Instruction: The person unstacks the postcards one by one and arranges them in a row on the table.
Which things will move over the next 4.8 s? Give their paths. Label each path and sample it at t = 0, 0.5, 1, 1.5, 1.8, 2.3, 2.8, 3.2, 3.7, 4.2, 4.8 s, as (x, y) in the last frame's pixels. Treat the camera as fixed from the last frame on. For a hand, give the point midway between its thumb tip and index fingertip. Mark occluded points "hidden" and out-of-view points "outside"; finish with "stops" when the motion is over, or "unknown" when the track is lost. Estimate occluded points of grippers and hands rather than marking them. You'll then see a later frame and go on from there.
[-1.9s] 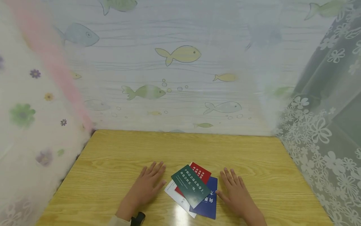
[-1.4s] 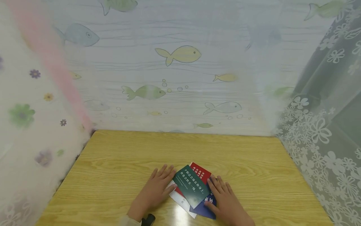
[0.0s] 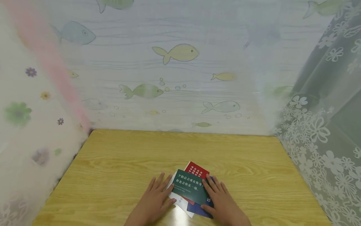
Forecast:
dark green postcard: (190, 188) (190, 190) (189, 190) (189, 191) (188, 191) (188, 191) (187, 191) (188, 188) (187, 185) (186, 182) (183, 178)
left hand: (174, 192) (174, 199) (171, 188) (173, 188) (173, 188) (173, 188) (173, 187) (172, 186) (171, 183) (169, 181) unknown
right hand: (199, 193) (202, 192) (203, 191) (203, 192) (203, 192) (203, 193) (202, 191) (203, 188) (203, 186) (201, 182) (198, 178)

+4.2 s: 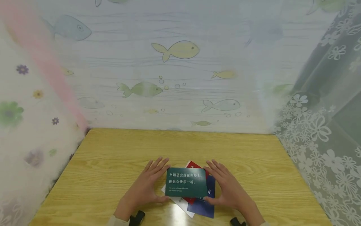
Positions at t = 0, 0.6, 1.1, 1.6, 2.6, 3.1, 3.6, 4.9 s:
dark green postcard: (186, 182) (183, 178) (179, 174) (176, 169) (170, 153) (169, 146) (168, 143) (168, 143)
right hand: (202, 182) (198, 178) (195, 174) (191, 169) (183, 153) (181, 145) (180, 142) (180, 143)

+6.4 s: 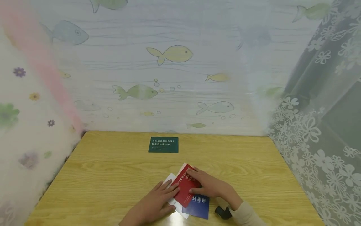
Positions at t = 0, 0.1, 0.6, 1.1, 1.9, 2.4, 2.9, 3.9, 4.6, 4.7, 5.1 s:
red postcard: (186, 185) (186, 186) (184, 189) (181, 190) (181, 192) (180, 189) (180, 190) (180, 189) (181, 185) stops
left hand: (177, 197) (177, 198) (174, 197) (171, 197) (164, 192) (162, 188) (162, 187) unknown
right hand: (186, 180) (187, 181) (188, 187) (190, 195) (193, 193) (192, 188) (193, 188) (194, 188) (195, 184) stops

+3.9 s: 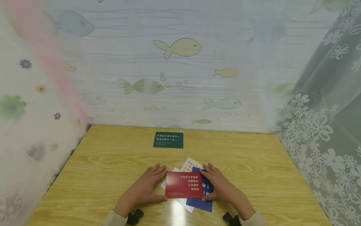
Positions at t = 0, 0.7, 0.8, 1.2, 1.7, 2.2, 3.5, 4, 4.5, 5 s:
red postcard: (184, 185) (185, 180) (185, 179) (187, 178) (188, 177) (191, 176) (195, 167) (196, 163) (196, 159) (197, 155)
right hand: (198, 184) (200, 180) (201, 179) (201, 178) (204, 177) (206, 175) (210, 168) (210, 163) (210, 160) (210, 155)

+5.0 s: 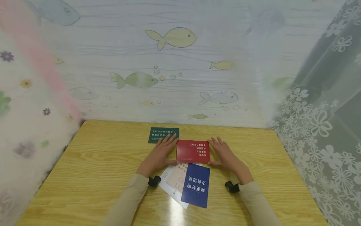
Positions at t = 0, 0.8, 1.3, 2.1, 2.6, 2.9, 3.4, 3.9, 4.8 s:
red postcard: (193, 151) (195, 143) (194, 139) stops
left hand: (177, 151) (180, 142) (180, 139) (179, 136) (179, 137) (180, 137) (181, 140) (182, 165) (184, 208)
right hand: (207, 151) (208, 144) (206, 140) (206, 138) (205, 138) (205, 138) (203, 142) (194, 170) (194, 185)

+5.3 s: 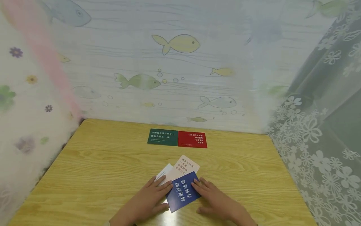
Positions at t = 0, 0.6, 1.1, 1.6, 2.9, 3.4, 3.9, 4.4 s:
blue postcard: (183, 191) (177, 192) (178, 193) (177, 194) (177, 192) (178, 189) (182, 186) (187, 184)
left hand: (171, 195) (161, 192) (159, 193) (159, 193) (159, 191) (159, 187) (162, 185) (169, 183)
right hand: (191, 196) (192, 194) (193, 192) (192, 194) (193, 191) (194, 188) (198, 187) (203, 184)

